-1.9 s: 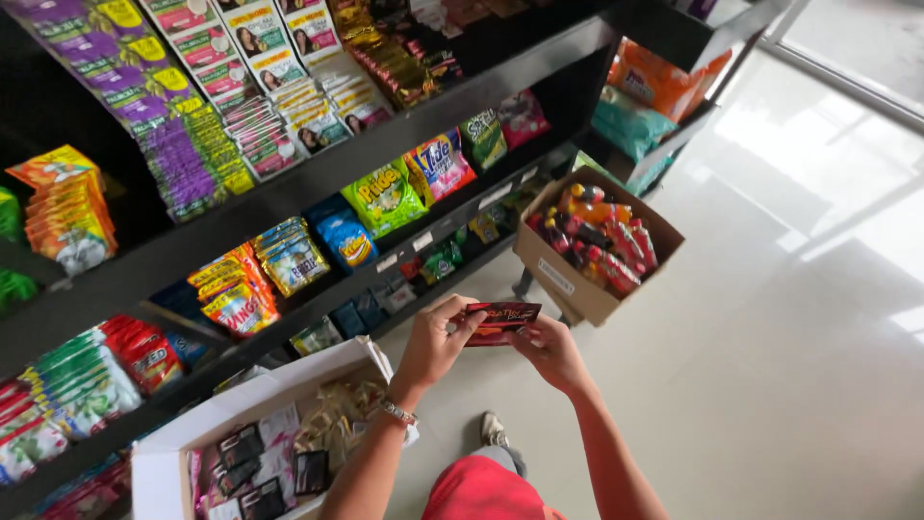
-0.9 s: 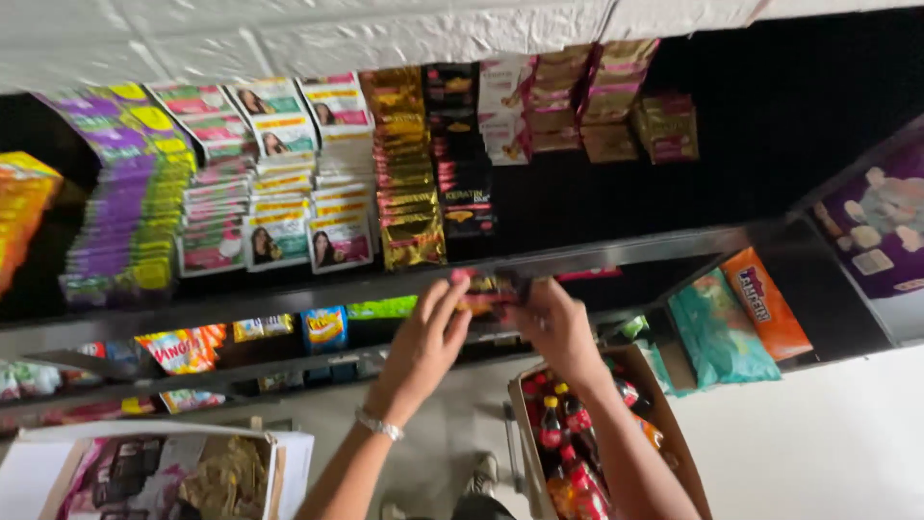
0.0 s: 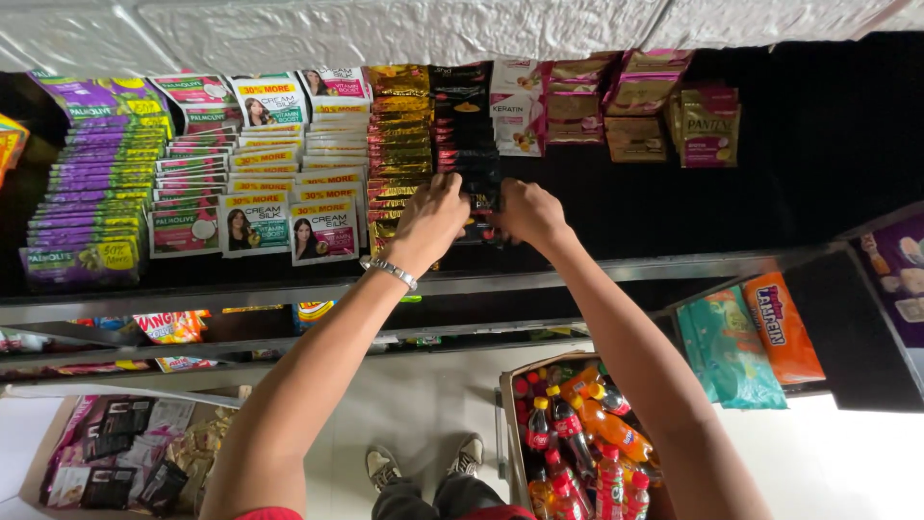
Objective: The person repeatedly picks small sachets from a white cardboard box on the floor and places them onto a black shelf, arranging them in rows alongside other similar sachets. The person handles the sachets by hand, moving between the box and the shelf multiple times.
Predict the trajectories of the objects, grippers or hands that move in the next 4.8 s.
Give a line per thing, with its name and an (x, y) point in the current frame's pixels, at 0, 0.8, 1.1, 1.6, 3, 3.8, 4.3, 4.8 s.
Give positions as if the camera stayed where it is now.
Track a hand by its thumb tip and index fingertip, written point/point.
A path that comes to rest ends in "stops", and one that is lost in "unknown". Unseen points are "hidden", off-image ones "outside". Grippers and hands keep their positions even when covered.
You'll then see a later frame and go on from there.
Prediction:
black Keratin sachet: (481, 217) (482, 211) (482, 206) (449, 241) stops
black Keratin sachet: (163, 484) (163, 484) (163, 484) (163, 484) (198, 469) (205, 517) outside (421, 461)
left hand: (452, 213)/(447, 208) (455, 220)/(458, 213) (455, 216)/(457, 211) (358, 359)/(342, 350) outside outside outside outside/(360, 485)
right hand: (488, 216)/(505, 206) (490, 194)/(504, 143) (485, 198)/(502, 153) (404, 373)/(396, 366) (170, 493)/(172, 477) outside outside outside/(436, 477)

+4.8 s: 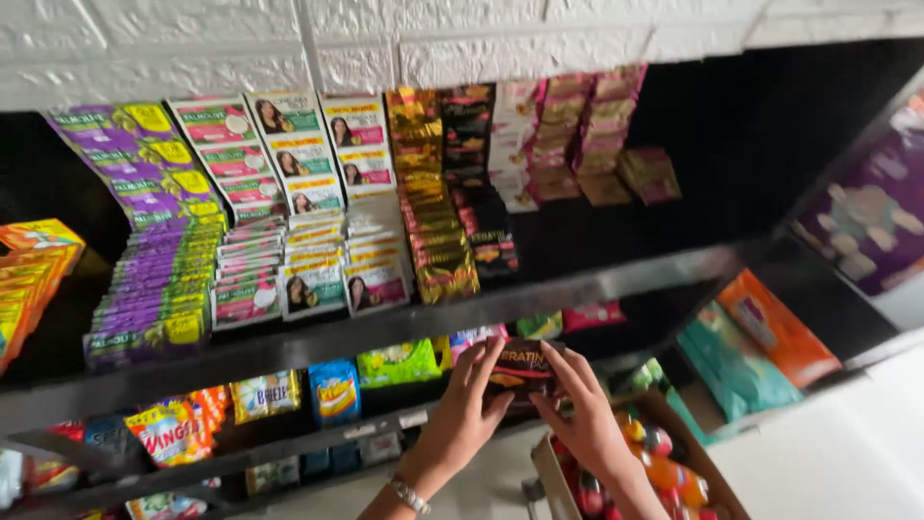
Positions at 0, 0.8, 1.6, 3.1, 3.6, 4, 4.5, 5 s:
black Keratin sachet: (521, 365) (523, 229) (510, 244) hidden hidden hidden hidden hidden
black Keratin sachet: (166, 519) (166, 519) (166, 519) (166, 519) (166, 519) outside outside outside
left hand: (512, 398)/(499, 335) (501, 237)/(497, 195) (487, 247)/(484, 230) outside outside outside outside outside
right hand: (535, 401)/(546, 346) (533, 243)/(530, 193) (522, 266)/(523, 206) (312, 512)/(287, 491) outside outside outside outside

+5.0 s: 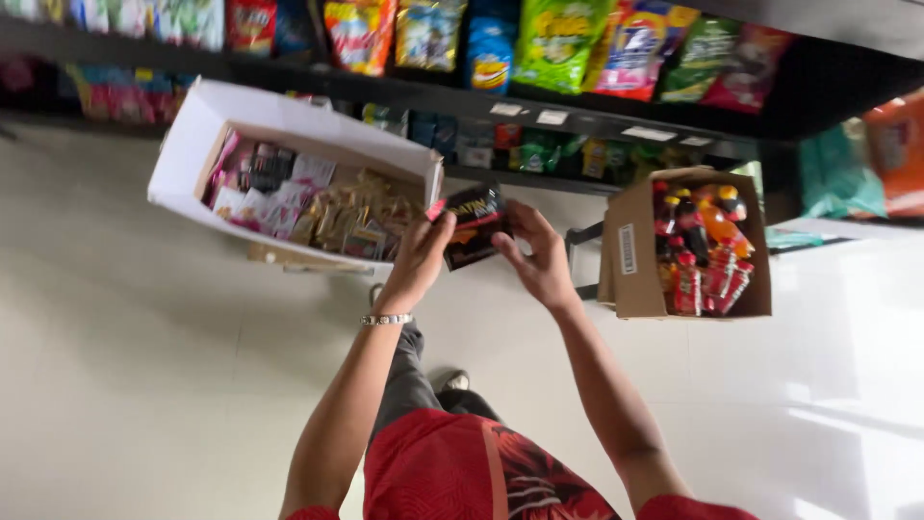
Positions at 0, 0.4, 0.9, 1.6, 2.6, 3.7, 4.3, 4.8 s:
black Keratin sachet: (475, 227) (611, 249) (684, 158) (818, 6) outside hidden hidden hidden
left hand: (450, 216)/(460, 223) (591, 243)/(590, 218) (632, 178)/(636, 134) (749, 47)/outside outside (377, 342)/(365, 342) (271, 348)/(261, 344) (276, 209)/(270, 198)
right hand: (498, 239)/(514, 202) (595, 255)/(596, 237) (650, 191)/(661, 162) (771, 45)/(797, 8) (732, 35)/(774, 2) (381, 320)/(376, 309) (359, 279)/(356, 270) (355, 229)/(357, 214)

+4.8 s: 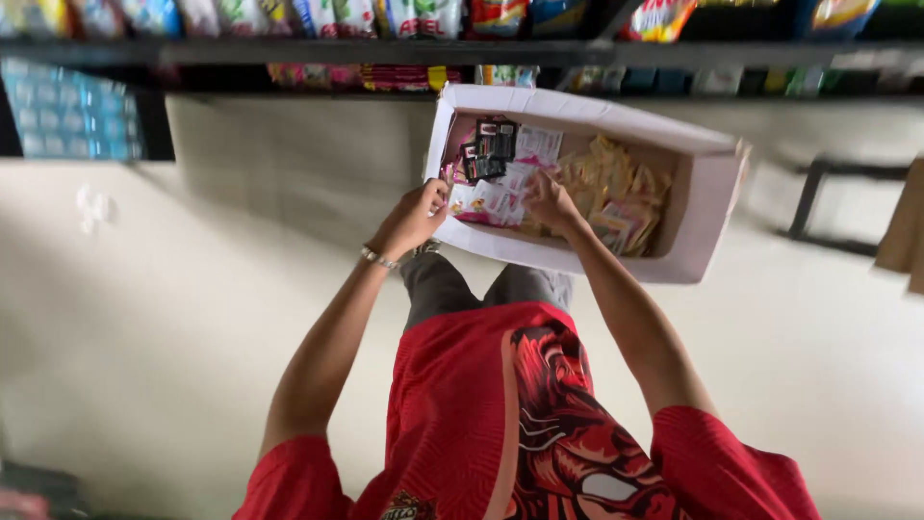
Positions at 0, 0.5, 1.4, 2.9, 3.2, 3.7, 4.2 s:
black Keratin sachet: (495, 140) (537, 70) (525, 182) outside outside outside hidden
left hand: (448, 207)/(442, 193) (469, 174)/(478, 154) (485, 191)/(503, 147) (878, 261)/(886, 266) outside outside outside
right hand: (523, 206)/(526, 188) (490, 118)/(520, 89) (526, 200)/(534, 186) outside outside outside outside

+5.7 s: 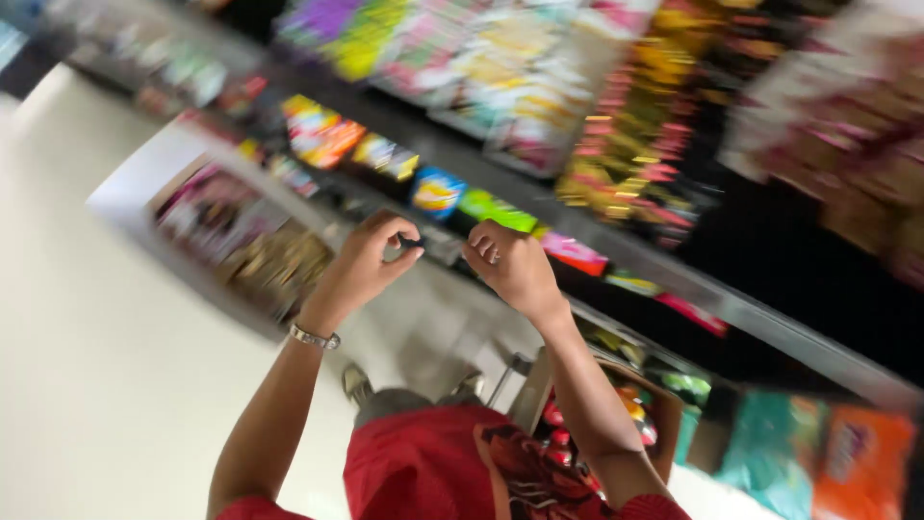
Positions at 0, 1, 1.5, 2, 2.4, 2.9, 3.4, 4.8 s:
black Keratin sachet: (211, 214) (211, 214) (211, 214) (311, 205) (316, 199) (313, 191) (209, 193) (538, 358)
left hand: (420, 253)/(411, 236) (23, 249)/(22, 235) (182, 137)/(189, 121) (294, 185)/(312, 178) (292, 175)/(310, 172) (307, 166)/(321, 166) (184, 176)/(221, 192) (550, 348)/(560, 351)
right hand: (466, 251)/(474, 247) (205, 225)/(214, 221) (288, 205)/(289, 206) (288, 196)/(300, 209) (297, 176)/(311, 187) (292, 189)/(292, 192) (158, 202)/(197, 220) (546, 370)/(552, 363)

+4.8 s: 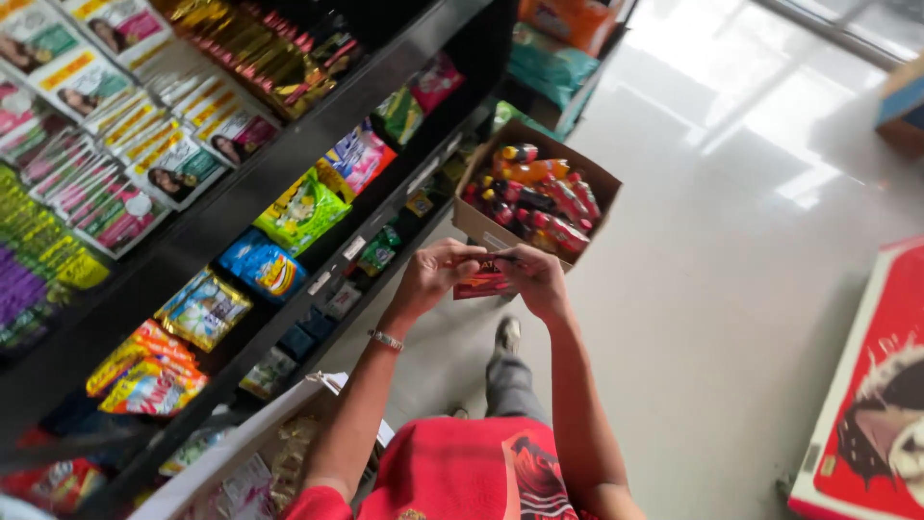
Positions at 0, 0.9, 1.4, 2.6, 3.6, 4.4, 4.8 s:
black Keratin sachet: (484, 274) (457, 109) (433, 101) (425, 87) hidden hidden hidden
left hand: (474, 265)/(480, 254) (449, 61)/(431, 49) (438, 64)/(420, 49) (417, 76)/(411, 66) (405, 413)/(393, 428) (348, 471)/(337, 471) (340, 456)/(331, 453)
right hand: (500, 264)/(495, 257) (479, 48)/(480, 53) (456, 53)/(463, 43) (440, 61)/(429, 14) (409, 355)/(404, 352) (361, 408)/(360, 407) (366, 429)/(354, 414)

